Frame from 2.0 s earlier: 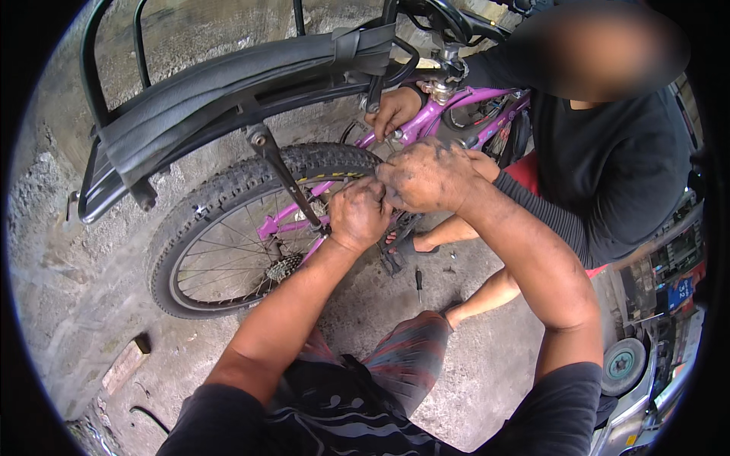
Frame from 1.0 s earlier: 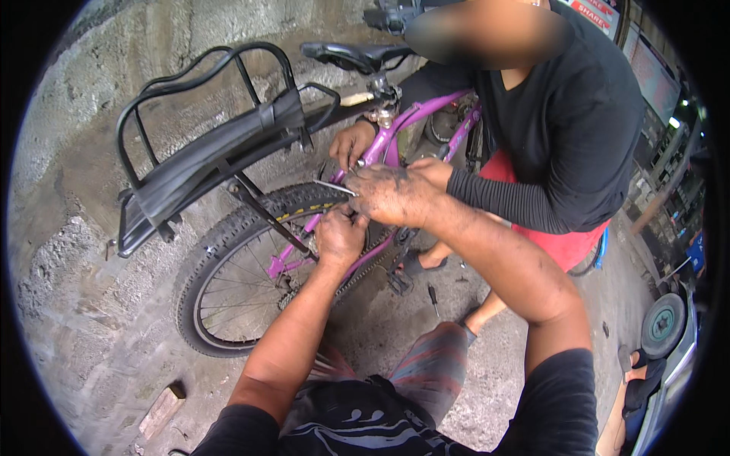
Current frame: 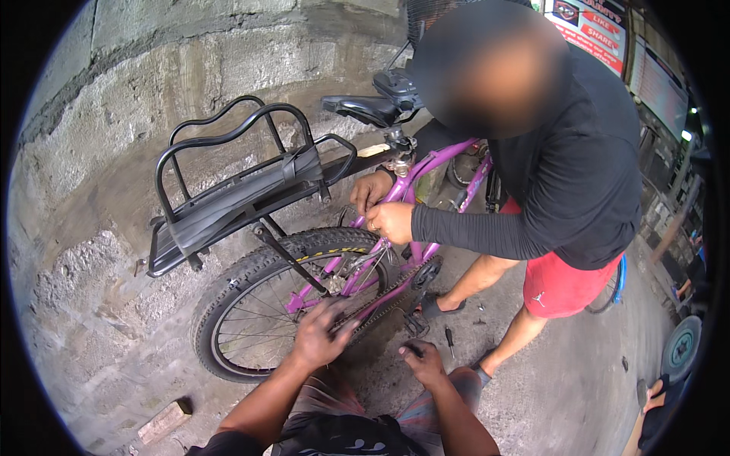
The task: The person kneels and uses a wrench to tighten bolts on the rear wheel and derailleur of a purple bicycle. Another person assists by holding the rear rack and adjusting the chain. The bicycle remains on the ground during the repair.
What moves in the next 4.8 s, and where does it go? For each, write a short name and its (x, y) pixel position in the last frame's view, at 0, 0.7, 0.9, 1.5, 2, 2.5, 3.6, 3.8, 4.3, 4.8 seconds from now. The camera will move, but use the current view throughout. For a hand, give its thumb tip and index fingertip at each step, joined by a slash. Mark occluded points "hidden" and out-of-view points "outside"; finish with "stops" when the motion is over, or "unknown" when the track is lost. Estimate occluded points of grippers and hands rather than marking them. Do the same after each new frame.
small silver wrench: (415, 351) (388, 275) (380, 272) (375, 309) (368, 305) (373, 337) (384, 373) (386, 376) (394, 397) (390, 397)
left hand: (350, 319)/(343, 299) (221, 284)/(211, 269) (222, 287)/(209, 272) (230, 297)/(212, 280) (234, 304)/(212, 290) (233, 303)/(213, 288) (236, 303)/(212, 291) (236, 304)/(213, 292) (243, 311)/(217, 289) (243, 320)/(220, 299)
right hand: (397, 351)/(397, 351) (374, 275)/(384, 260) (371, 268)/(374, 257) (386, 267)/(385, 262) (382, 266)/(382, 258) (374, 306)/(376, 294) (373, 369)/(372, 362) (375, 372)/(374, 364) (380, 379)/(379, 372) (375, 380)/(373, 373)

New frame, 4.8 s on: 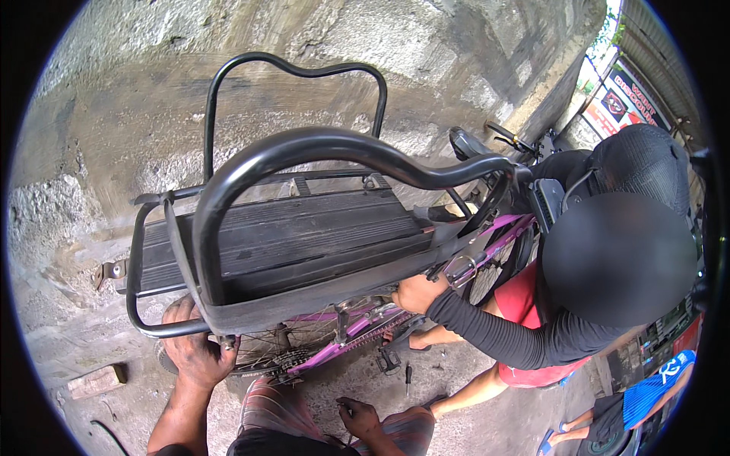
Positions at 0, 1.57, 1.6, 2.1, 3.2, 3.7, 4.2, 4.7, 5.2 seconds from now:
small silver wrench: (350, 426) (350, 430) (350, 430) (347, 417) (325, 428) (328, 422) (335, 422) (350, 421) (400, 379)
left hand: (229, 334)/(205, 302) (220, 326)/(195, 292) (220, 325)/(195, 291) (220, 319)/(197, 288) (183, 271)/(159, 235) (178, 269)/(155, 232) (186, 281)/(163, 246) (202, 301)/(184, 270) (327, 372)/(329, 354)
right hand: (339, 407)/(338, 399) (341, 412)/(339, 404) (341, 412)/(339, 403) (338, 409)/(337, 401) (321, 399)/(321, 395) (326, 392)/(326, 388) (329, 392)/(329, 389) (341, 391)/(343, 386) (411, 323)/(396, 321)

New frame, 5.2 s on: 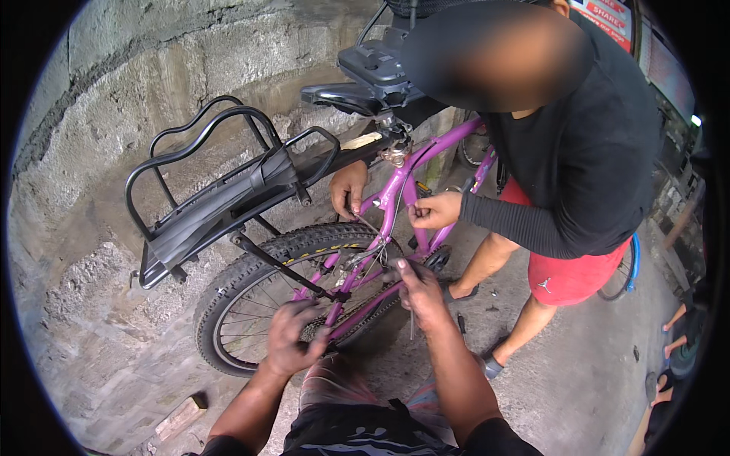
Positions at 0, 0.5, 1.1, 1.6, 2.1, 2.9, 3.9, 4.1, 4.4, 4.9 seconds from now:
small silver wrench: (412, 323) (396, 317) (402, 324) (401, 316) hidden hidden (404, 315) (406, 313) (408, 317) (406, 305)
left hand: (324, 325)/(316, 306) (381, 258)/(375, 247) (379, 260)/(381, 248) (380, 263)/(377, 246) (378, 262)/(380, 251) (381, 260)/(381, 250) (381, 258)/(375, 249) (384, 264)/(380, 257) (384, 276)/(380, 274) (380, 301)/(385, 286)
right hand: (400, 264)/(393, 268) (390, 262)/(391, 258) (393, 267)/(394, 263) (389, 260)/(393, 251) (392, 254)/(384, 260) (388, 253)/(381, 257) (404, 265)/(405, 257) (401, 261)/(405, 253) (399, 260)/(404, 250) (394, 253)/(388, 254)

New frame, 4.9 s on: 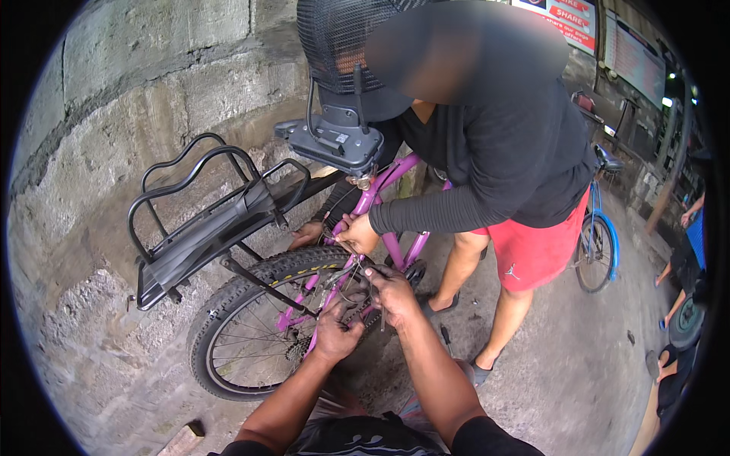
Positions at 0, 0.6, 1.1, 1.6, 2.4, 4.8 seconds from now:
small silver wrench: (383, 317) (375, 319) (370, 320) (368, 315) (382, 315) (379, 328)
left hand: (358, 316)/(361, 301) (346, 286)/(335, 267) (349, 274)/(341, 269) (345, 273)/(338, 268) (352, 273)/(344, 269) unknown
right hand: (366, 270)/(361, 271) (366, 266)/(365, 267) (364, 266)/(363, 266) (363, 261)/(362, 263) (374, 263)/(372, 266) (379, 294)/(378, 276)

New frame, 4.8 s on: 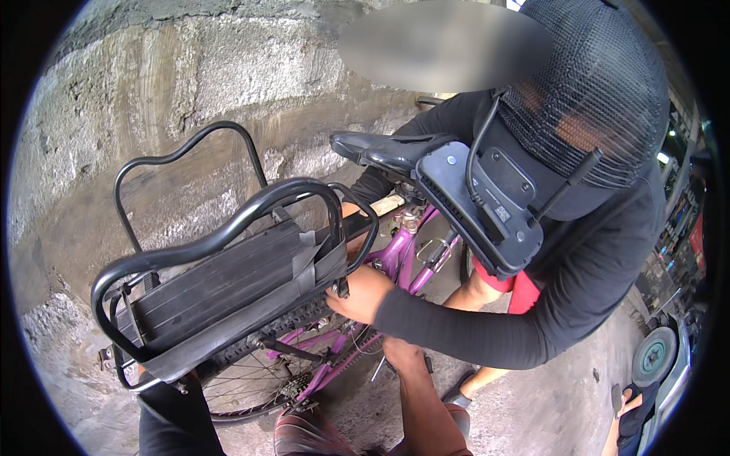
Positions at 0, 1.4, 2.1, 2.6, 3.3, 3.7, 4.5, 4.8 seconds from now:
small silver wrench: (379, 367) (390, 366) (394, 367) (392, 364) (393, 363) (396, 364) (379, 359) (365, 352)
right hand: (381, 332)/(381, 312) (388, 308)/(382, 313) (393, 310)/(390, 318) (391, 307)/(388, 314) (392, 307)/(386, 313) (390, 308)/(386, 317) (371, 303)/(363, 303) (363, 302)/(356, 302)

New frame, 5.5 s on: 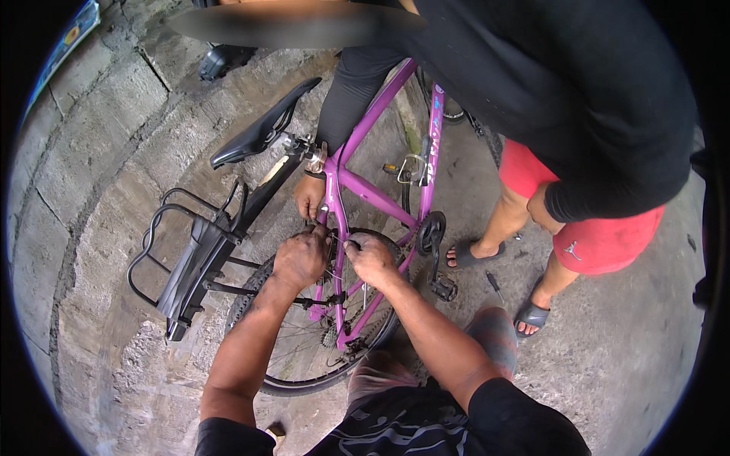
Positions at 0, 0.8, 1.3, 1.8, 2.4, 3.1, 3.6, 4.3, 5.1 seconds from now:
small silver wrench: (365, 294) (361, 298) (364, 296) (372, 292) (389, 286) (394, 281) (399, 283) (392, 295) hidden
left hand: (328, 239)/(321, 236) (330, 252)/(323, 244) (310, 291)/(302, 289) (232, 308)/(229, 311) (250, 303)/(246, 299) (256, 303)/(241, 294) (251, 303)/(244, 302) (248, 309)/(240, 310) (232, 298)/(226, 301)
right hand: (346, 242)/(347, 244) (339, 245)/(341, 246) (342, 244)/(344, 246) (351, 245)/(355, 232) (359, 236)/(361, 225) (368, 238)/(365, 228) (375, 242)/(373, 230) (372, 248)/(365, 237) (332, 239)/(331, 237)

